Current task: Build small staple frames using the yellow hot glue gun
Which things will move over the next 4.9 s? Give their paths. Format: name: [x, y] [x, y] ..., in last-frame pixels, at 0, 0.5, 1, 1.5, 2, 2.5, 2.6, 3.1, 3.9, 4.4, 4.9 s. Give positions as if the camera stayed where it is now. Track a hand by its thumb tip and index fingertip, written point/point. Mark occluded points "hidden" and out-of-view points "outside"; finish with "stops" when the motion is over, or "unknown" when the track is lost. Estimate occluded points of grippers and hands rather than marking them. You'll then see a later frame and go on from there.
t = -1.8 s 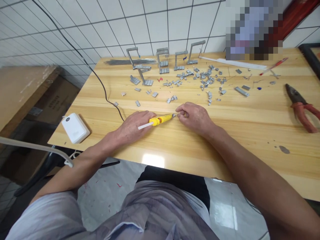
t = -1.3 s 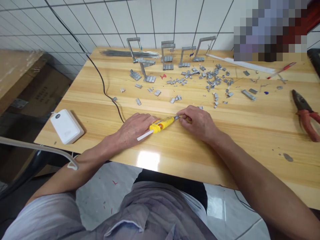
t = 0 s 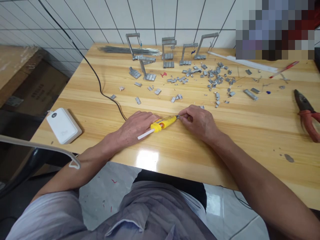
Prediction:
yellow hot glue gun: [161, 125] [161, 126] [162, 122] [161, 118] [161, 115] [160, 113] [161, 112] [166, 109] [163, 109] stops
left hand: [155, 127]/[158, 126] [155, 127]/[159, 125] [156, 124]/[157, 123] [155, 122]/[155, 120] [156, 121]/[153, 122] [156, 121]/[151, 122] [157, 120]/[149, 123] [160, 117]/[155, 115] [158, 118]/[153, 118] [160, 120]/[156, 119] [162, 119]/[156, 120]

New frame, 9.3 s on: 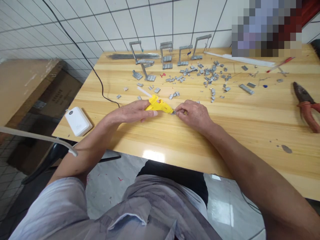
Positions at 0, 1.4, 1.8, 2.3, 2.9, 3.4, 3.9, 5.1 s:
yellow hot glue gun: [158, 105] [155, 106] [156, 107] [156, 106] [157, 106] [156, 107] [156, 109] [152, 108]

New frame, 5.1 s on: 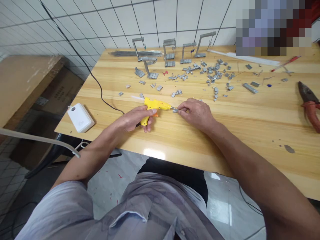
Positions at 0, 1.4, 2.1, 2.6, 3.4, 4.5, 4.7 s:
yellow hot glue gun: [154, 106] [155, 110] [154, 111] [155, 111] [153, 111] [151, 109] [146, 106]
left hand: [161, 112]/[153, 116] [161, 115]/[152, 122] [161, 116]/[150, 123] [161, 117]/[152, 123] [160, 118]/[152, 126] [159, 115]/[148, 122] [153, 112]/[144, 120]

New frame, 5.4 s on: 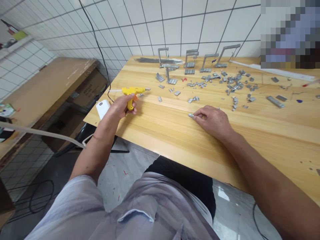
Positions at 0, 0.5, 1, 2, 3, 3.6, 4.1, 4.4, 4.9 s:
yellow hot glue gun: [132, 92] [133, 91] [135, 90] [157, 104] [169, 114] [171, 113] stops
left hand: [136, 95]/[135, 99] [140, 92]/[138, 95] [139, 92]/[138, 95] [163, 111]/[157, 115] [174, 122]/[163, 129] [176, 121]/[165, 128] [174, 119]/[164, 126] [175, 118]/[167, 122] [175, 118]/[168, 121]

